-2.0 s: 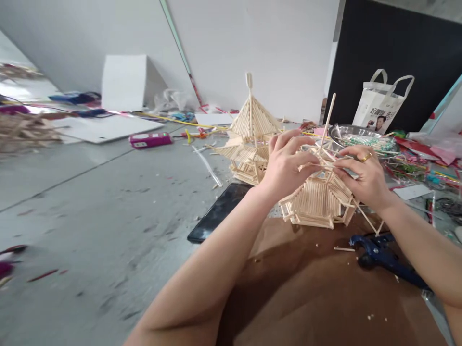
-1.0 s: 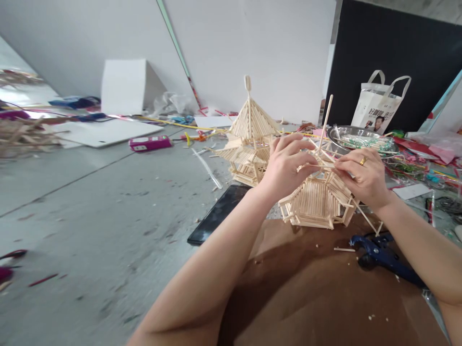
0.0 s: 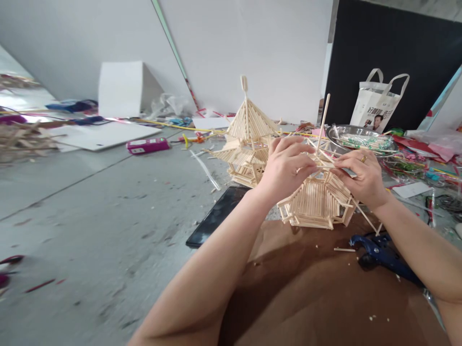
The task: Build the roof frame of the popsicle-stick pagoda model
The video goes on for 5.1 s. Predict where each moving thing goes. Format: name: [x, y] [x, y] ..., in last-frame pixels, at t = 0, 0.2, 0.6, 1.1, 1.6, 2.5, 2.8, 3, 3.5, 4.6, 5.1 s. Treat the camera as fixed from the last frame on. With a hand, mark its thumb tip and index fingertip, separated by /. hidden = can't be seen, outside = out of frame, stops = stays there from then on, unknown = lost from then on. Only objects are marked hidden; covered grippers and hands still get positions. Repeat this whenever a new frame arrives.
short wooden stick: [324, 164] [325, 164] [325, 165] [325, 165] [339, 177] [366, 242] [369, 248] [371, 251] [353, 232] hidden hidden
blue cutting pliers: [379, 254] [379, 254] [379, 254] [379, 254] [379, 254] [386, 247] [425, 209] [439, 204] [410, 205] [371, 240] [370, 241]
left hand: [318, 167]/[313, 169] [318, 167]/[314, 169] [318, 167]/[314, 168] [319, 167]/[313, 169] [339, 177]/[329, 179] [367, 246]/[366, 256] [368, 251]/[366, 261] [370, 254]/[370, 262] [359, 232]/[353, 246] [355, 240]/[362, 243] [353, 241]/[364, 245]
right hand: [332, 170]/[335, 170] [332, 171]/[336, 172] [332, 172]/[336, 172] [333, 171]/[335, 173] [340, 185]/[344, 186] [400, 256]/[398, 256] [426, 232]/[429, 221] [429, 227]/[428, 222] [401, 228]/[398, 220] [379, 253]/[368, 229] [379, 255]/[369, 231]

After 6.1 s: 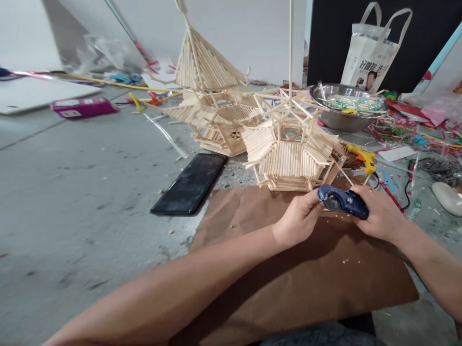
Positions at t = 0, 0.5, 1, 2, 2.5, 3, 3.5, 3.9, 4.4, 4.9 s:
short wooden stick: hidden hidden [330, 194] hidden [187, 12] [173, 3] [162, 4] [214, 37] [266, 85] [270, 87]
blue cutting pliers: [343, 201] [343, 203] [360, 187] [349, 212] stops
yellow hot glue gun: [364, 157] [364, 157] [364, 157] [389, 128] [398, 118] [337, 85] [313, 103] [338, 80] [359, 101] [357, 109]
left hand: [329, 202]/[340, 202] [329, 204]/[338, 209] [335, 196]/[329, 209] unknown
right hand: [354, 212]/[348, 195] [354, 215]/[348, 200] [358, 200]/[359, 187] unknown

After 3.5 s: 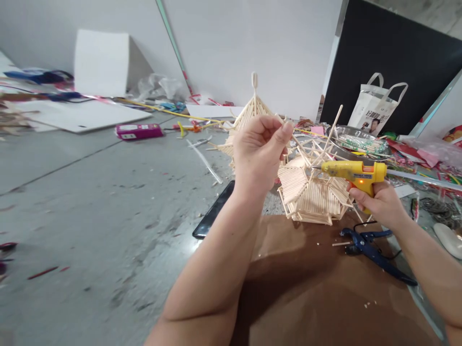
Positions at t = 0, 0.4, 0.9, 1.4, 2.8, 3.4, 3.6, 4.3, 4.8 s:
short wooden stick: [287, 124] [300, 131] [321, 152] [323, 153] [325, 155] [325, 159] [335, 166] [349, 187] [349, 187]
yellow hot glue gun: [359, 175] [380, 172] [390, 186] [387, 187] hidden [392, 183] [409, 174] [404, 177] [405, 176]
left hand: [296, 123]/[283, 134] [300, 129]/[297, 140] [308, 143]/[311, 149] [312, 145]/[314, 151] [313, 146]/[317, 154] [317, 147]/[320, 154] [341, 160]/[337, 168] [357, 190]/[350, 196] [355, 189]/[352, 194]
right hand: [349, 190]/[348, 189] [369, 188]/[362, 189] [377, 205]/[371, 196] [374, 205]/[368, 197] unknown

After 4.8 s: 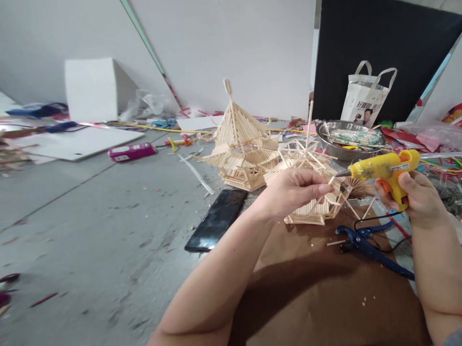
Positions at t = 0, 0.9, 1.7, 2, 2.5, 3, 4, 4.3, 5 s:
short wooden stick: [327, 187] [326, 186] [316, 162] [317, 163] [325, 170] [304, 171] [303, 168] [307, 169] [315, 171]
yellow hot glue gun: [388, 169] [386, 170] [371, 182] [365, 186] stops
left hand: [332, 190]/[331, 195] [336, 190]/[329, 193] [320, 161]/[311, 172] [323, 163]/[316, 174] [330, 179]/[323, 183] [268, 143]/[267, 151] [296, 172]/[303, 161] [302, 171]/[302, 168] [301, 168]/[300, 172]

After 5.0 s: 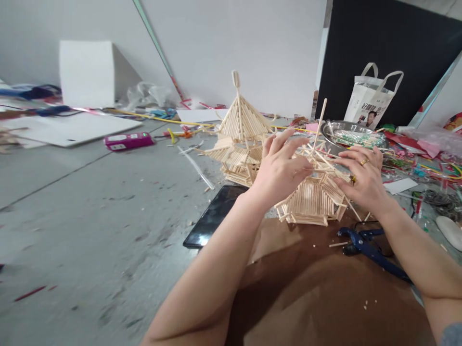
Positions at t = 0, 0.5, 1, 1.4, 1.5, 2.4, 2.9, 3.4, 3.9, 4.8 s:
left hand: [309, 167]/[308, 171] [309, 167]/[307, 171] [310, 166]/[308, 171] [313, 169]/[309, 172] [314, 168]/[311, 171] [315, 168]/[311, 172] [315, 167]/[310, 172] [316, 167]/[313, 171] [316, 166]/[319, 171] [316, 165]/[316, 174]
right hand: [333, 176]/[334, 164] [326, 173]/[327, 171] [324, 170]/[325, 173] [327, 172]/[324, 172] [327, 172]/[325, 173] [327, 173]/[325, 174] [327, 171]/[325, 173] [326, 172]/[325, 173] [331, 171]/[328, 160] [328, 175]/[329, 161]

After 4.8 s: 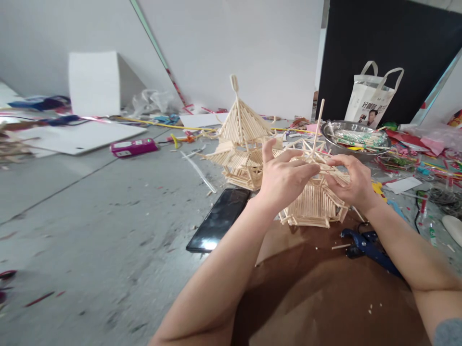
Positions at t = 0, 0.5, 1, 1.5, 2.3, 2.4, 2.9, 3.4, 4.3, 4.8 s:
right hand: [329, 176]/[329, 162] [327, 174]/[326, 174] stops

